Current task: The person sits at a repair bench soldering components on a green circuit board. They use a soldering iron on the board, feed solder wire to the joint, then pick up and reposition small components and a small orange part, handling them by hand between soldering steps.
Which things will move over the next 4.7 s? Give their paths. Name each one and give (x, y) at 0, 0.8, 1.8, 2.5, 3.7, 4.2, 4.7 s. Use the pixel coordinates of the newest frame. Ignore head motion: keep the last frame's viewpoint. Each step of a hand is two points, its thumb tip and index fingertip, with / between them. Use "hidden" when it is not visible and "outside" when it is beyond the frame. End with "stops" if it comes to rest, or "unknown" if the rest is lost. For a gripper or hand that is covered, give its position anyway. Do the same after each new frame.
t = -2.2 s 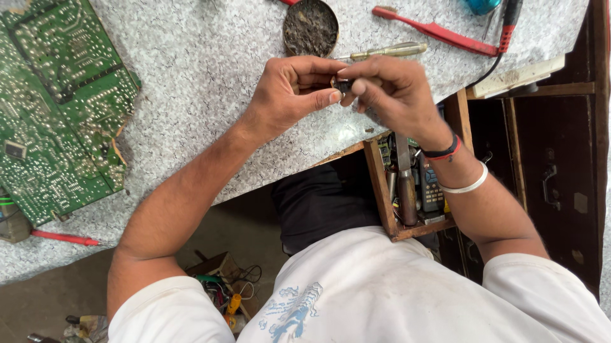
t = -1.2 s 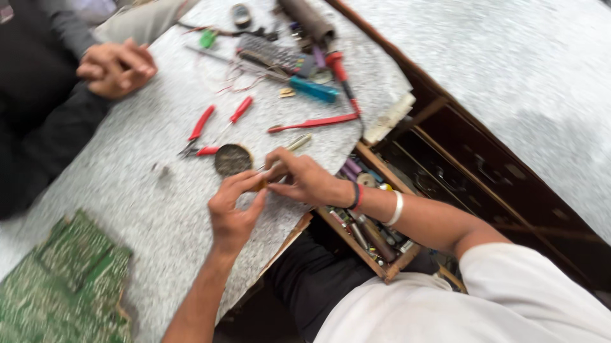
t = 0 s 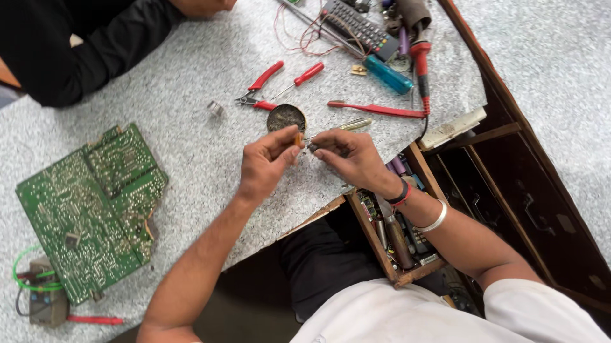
small orange board piece: (299, 139) (290, 132) (298, 135) (296, 140) (240, 118) (260, 122) (277, 134)
small black component: (312, 147) (307, 133) (303, 140) (306, 142) hidden hidden hidden
round flux tin: (285, 120) (285, 120) (285, 120) (285, 120) (285, 120) (285, 124) (340, 90)
left hand: (298, 148)/(297, 127) (288, 144)/(290, 124) (297, 148)/(297, 128) (301, 151)/(296, 132) (243, 125)/(236, 115) (263, 125)/(258, 121) (283, 136)/(281, 130)
right hand: (320, 152)/(315, 140) (312, 139)/(311, 127) (308, 143)/(308, 135) (313, 145)/(312, 138) (306, 151)/(303, 139) (283, 146)/(277, 107) (335, 103)/(340, 77)

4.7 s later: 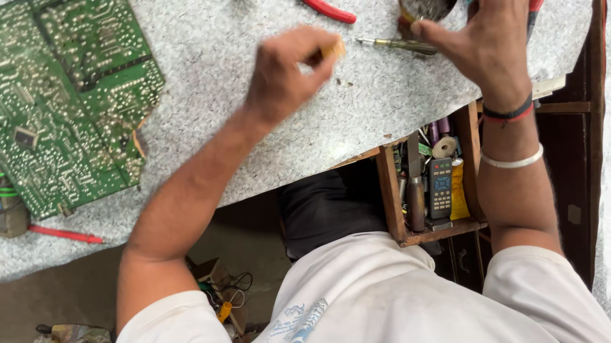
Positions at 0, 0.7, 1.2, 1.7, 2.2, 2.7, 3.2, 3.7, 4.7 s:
small orange board piece: (333, 50) (350, 75) (352, 70) (357, 76) (357, 75) (354, 77) (350, 76) (350, 79) (366, 77)
round flux tin: (426, 4) hidden hidden (407, 20) stops
red-handled wire cutters: (327, 9) outside outside hidden hidden hidden hidden outside outside
left hand: (340, 54)/(340, 44) (351, 91)/(354, 54) (352, 83)/(339, 53) (358, 85)/(348, 66) (356, 86)/(347, 59) (356, 85)/(345, 59) (356, 84)/(346, 61) (354, 83)/(350, 62) (358, 92)/(357, 56)
right hand: (420, 23)/outside (350, 28)/(352, 22) (325, 14)/(324, 7) (391, 51)/(394, 55) (365, 72)/(368, 64) (360, 74)/(363, 68) (360, 76)/(365, 69) (355, 76)/(361, 68) (387, 82)/(374, 69)

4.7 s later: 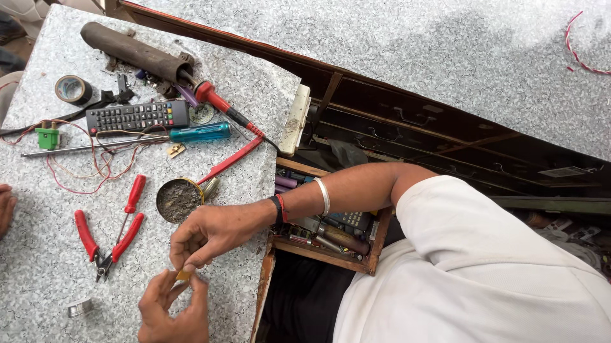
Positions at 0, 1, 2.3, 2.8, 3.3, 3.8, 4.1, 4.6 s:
small orange board piece: (184, 274) (184, 274) (173, 284) (181, 287) (180, 287) (176, 284) (178, 282) (179, 279)
left hand: (200, 274)/(166, 272) (192, 273)/(168, 267) (178, 285)/(138, 285) (189, 284)/(131, 301) (187, 286)/(129, 307) (178, 289)/(134, 298) (186, 283)/(137, 285) (193, 277)/(159, 273)

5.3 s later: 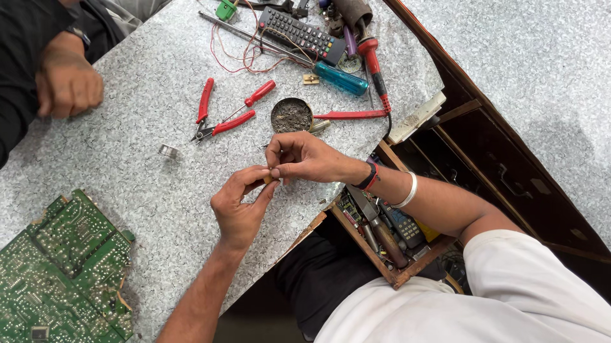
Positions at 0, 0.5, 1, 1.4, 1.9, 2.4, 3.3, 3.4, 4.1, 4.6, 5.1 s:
small orange board piece: (269, 178) (272, 179) (271, 173) (267, 174) (234, 161) (245, 163) (242, 168) (239, 167) (249, 168) stops
small red screwdriver: (252, 99) (252, 99) (252, 99) (252, 99) (252, 99) (252, 99) (250, 98) (263, 119) (279, 112) (276, 108) (269, 130)
left hand: (277, 183)/(267, 171) (277, 183)/(267, 171) (276, 181)/(269, 174) (275, 182)/(268, 176) (238, 167)/(228, 163) (249, 170)/(241, 167) (247, 176)/(240, 171) (243, 175)/(235, 171) (252, 178)/(244, 172) stops
right hand: (274, 174)/(275, 168) (278, 173)/(275, 169) (275, 173)/(272, 167) (275, 174)/(270, 168) (275, 170)/(274, 162) (299, 133)/(296, 132) (237, 111)/(238, 94) (246, 133)/(255, 125) (262, 124)/(264, 87) (259, 125)/(269, 83) (254, 144)/(255, 105)

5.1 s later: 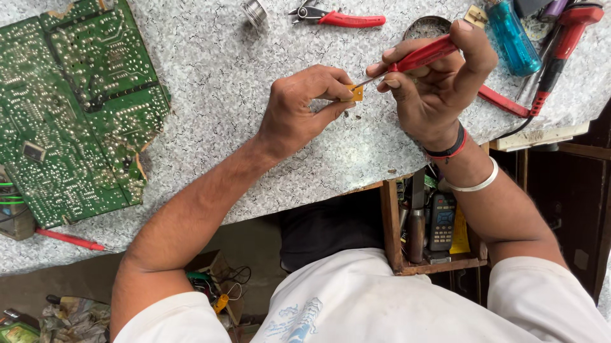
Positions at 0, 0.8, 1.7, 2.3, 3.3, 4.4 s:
small red screwdriver: (409, 62) (403, 65) stops
right hand: (389, 73)/(461, 27) (385, 82)/(461, 37) (384, 84)/(452, 45) (376, 86)/(442, 47) (396, 82)/(439, 19) (384, 84)/(426, 9)

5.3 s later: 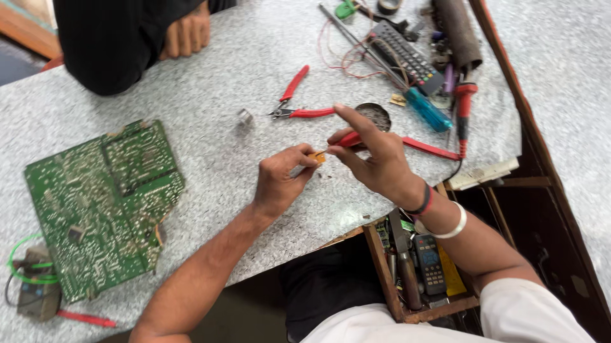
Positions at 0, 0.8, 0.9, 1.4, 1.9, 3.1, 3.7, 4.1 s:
small orange board piece: (317, 158) (320, 160) (319, 158) (318, 158) (315, 156) (308, 148) (312, 150) (312, 144)
small red screwdriver: (345, 142) (348, 141) (348, 142) (350, 141) (348, 138) (338, 147) (345, 155) (346, 146)
left hand: (316, 168)/(313, 161) (318, 167)/(315, 164) (318, 167)/(317, 164) (318, 168)/(316, 163) (315, 166)/(312, 163) (310, 158)/(295, 127) (311, 157)/(310, 141) (310, 157)/(309, 145)
right hand: (331, 152)/(339, 104) (334, 152)/(339, 99) (338, 155)/(342, 102) (335, 153)/(341, 102) (333, 147)/(340, 104) (316, 155)/(315, 136) (318, 159)/(323, 140) (319, 151)/(320, 142)

